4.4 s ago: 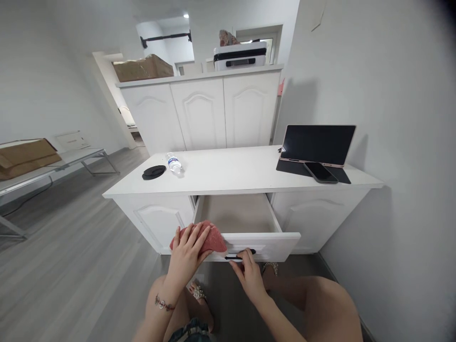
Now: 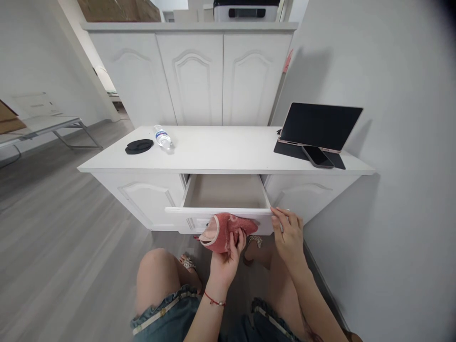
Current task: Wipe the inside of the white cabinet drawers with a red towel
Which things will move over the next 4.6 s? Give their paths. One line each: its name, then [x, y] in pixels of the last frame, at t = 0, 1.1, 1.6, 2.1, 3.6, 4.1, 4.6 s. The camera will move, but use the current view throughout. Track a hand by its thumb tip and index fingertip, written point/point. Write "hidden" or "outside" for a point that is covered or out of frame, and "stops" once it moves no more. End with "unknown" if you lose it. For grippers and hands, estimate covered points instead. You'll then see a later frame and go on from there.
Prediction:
red towel: [226, 232] [161, 229] [161, 245] [161, 262] hidden hidden [164, 259]
white drawer with black handle: [225, 220] [226, 219] [228, 218] [227, 202] [225, 187] stops
left hand: [229, 235]/[239, 227] [166, 227]/[167, 214] unknown
right hand: [274, 219]/[270, 208] [262, 220]/[270, 207] [228, 232]/[225, 227] [226, 213]/[224, 211] unknown

